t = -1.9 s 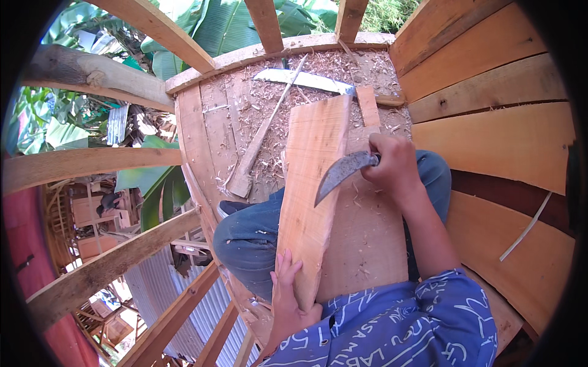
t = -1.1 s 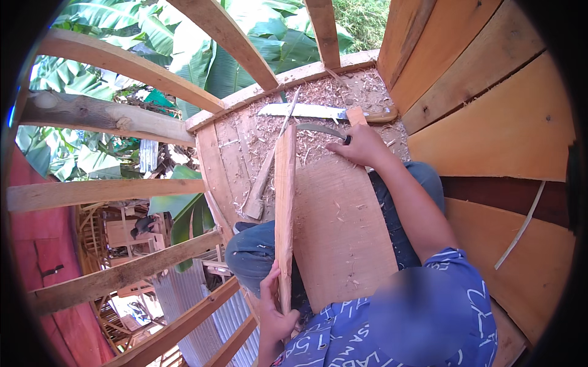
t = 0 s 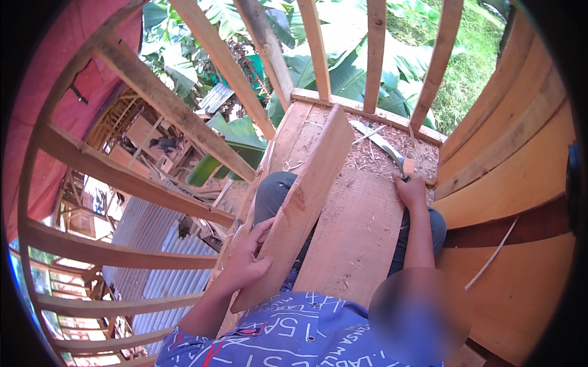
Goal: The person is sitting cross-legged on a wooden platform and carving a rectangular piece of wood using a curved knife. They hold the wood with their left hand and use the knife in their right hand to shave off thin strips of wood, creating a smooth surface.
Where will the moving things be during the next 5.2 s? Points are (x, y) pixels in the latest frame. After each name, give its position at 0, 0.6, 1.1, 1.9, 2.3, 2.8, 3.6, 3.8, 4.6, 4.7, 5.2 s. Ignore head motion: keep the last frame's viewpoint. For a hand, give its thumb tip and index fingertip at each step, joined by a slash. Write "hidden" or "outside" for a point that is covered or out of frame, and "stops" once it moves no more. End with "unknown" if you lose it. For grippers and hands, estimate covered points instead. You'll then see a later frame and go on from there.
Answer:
narrow wooden plank: (299, 209) (329, 201) (339, 182) (336, 185) (338, 189) (343, 189) stops
curved knife: (397, 163) (428, 166) (421, 160) (346, 181) (348, 188) (368, 175) (387, 168) (370, 189) (389, 177) (402, 165) (380, 188)
left hand: (272, 260)/(280, 220) (307, 262)/(310, 225) (303, 249)/(307, 217) (304, 250)/(307, 220) (304, 251)/(308, 219) (308, 251)/(309, 219) (307, 257)/(308, 225) (308, 259)/(310, 224) (314, 259)/(313, 223) stops
right hand: (394, 173)/(402, 181) (418, 166)/(418, 178) (414, 173)/(417, 171) (368, 193)/(358, 190) (370, 198)/(363, 199) (380, 193)/(371, 192) (379, 197)/(369, 196) (381, 201)/(373, 204) (396, 193)/(385, 199) (396, 190)/(384, 196) (385, 200)/(378, 220)

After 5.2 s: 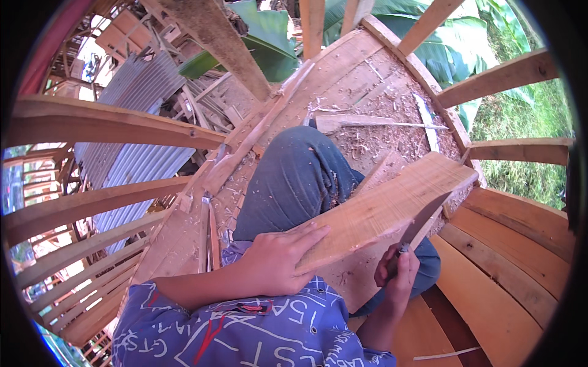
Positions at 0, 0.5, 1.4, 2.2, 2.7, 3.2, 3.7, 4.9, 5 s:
narrow wooden plank: (382, 211) (379, 213) (382, 208) (378, 202) (382, 203) (378, 203) (381, 205) (384, 197) (380, 202)
curved knife: (418, 227) (424, 230) (436, 235) (399, 221) (453, 216) (402, 216) (415, 220) (332, 239) (394, 219)
right hand: (416, 250)/(393, 257) (416, 251)/(394, 263) (415, 246)/(394, 264) (390, 247)/(378, 265) (420, 238)/(408, 252) (401, 241)/(393, 257) (399, 247)/(392, 262) (336, 266)/(345, 271) (369, 246)/(366, 252)

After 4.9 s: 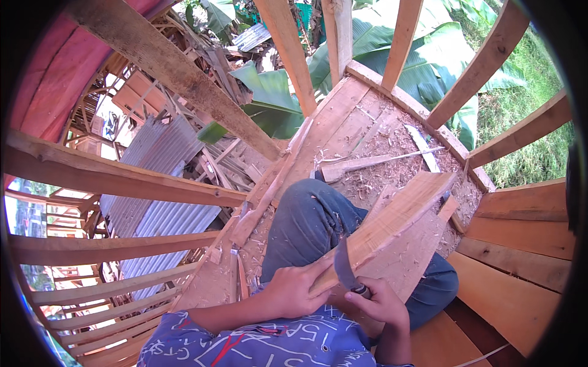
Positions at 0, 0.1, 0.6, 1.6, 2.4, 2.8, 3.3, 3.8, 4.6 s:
narrow wooden plank: (386, 227) (383, 232) (381, 225) (379, 217) (381, 223) (359, 240) (353, 249) (349, 239) (340, 227)
curved knife: (345, 271) (398, 244) (376, 254) (396, 230) (419, 241) (419, 260) (404, 235) (355, 249) (365, 231)
left hand: (329, 293)/(332, 258) (327, 292)/(332, 256) (324, 294)/(330, 256) (320, 290)/(327, 252) (312, 289)/(330, 253) (295, 292)/(308, 264) (291, 302)/(304, 281) (286, 296)/(296, 277) (286, 293)/(292, 271)
right hand: (351, 293)/(360, 297) (378, 271)/(377, 278) (387, 268)/(392, 263) (394, 238)/(418, 250) (416, 254)/(416, 268) (411, 275)/(413, 281) (419, 248)/(426, 261) (357, 261)/(382, 269) (368, 243)/(394, 249)

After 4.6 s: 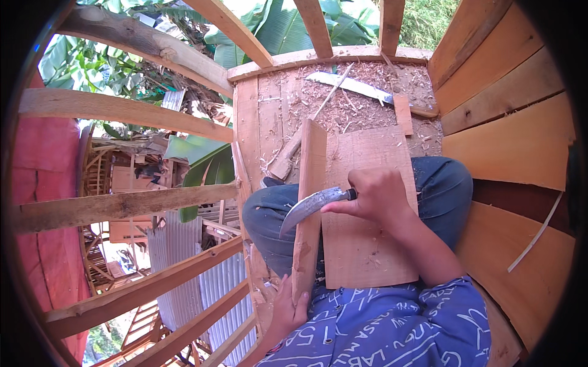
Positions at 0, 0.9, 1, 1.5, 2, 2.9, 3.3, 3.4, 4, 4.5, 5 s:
narrow wooden plank: (309, 209) (330, 200) (333, 197) (335, 199) (336, 199) (340, 193) (339, 197) (340, 194) (339, 199) (332, 203) (335, 199)
curved knife: (317, 202) (388, 75) (360, 143) (356, 149) (357, 140) (373, 108) (376, 110) (397, 80) (337, 191) (355, 132) (384, 93)
left hand: (305, 294)/(298, 273) (321, 291)/(310, 260) (324, 287)/(313, 256) (334, 285)/(319, 252) (335, 287)/(320, 255) (335, 286)/(322, 255) (335, 288)/(321, 257) (335, 288)/(321, 256) (328, 292)/(316, 261) stops
right hand: (325, 210)/(363, 193) (391, 92)/(408, 112) (365, 143)/(388, 143) (364, 140)/(388, 138) (368, 131)/(390, 141) (383, 115)/(401, 128) (384, 115)/(400, 129) (398, 99)/(412, 117) (352, 174)/(377, 167) (358, 154)/(385, 153) (382, 112)/(403, 126)

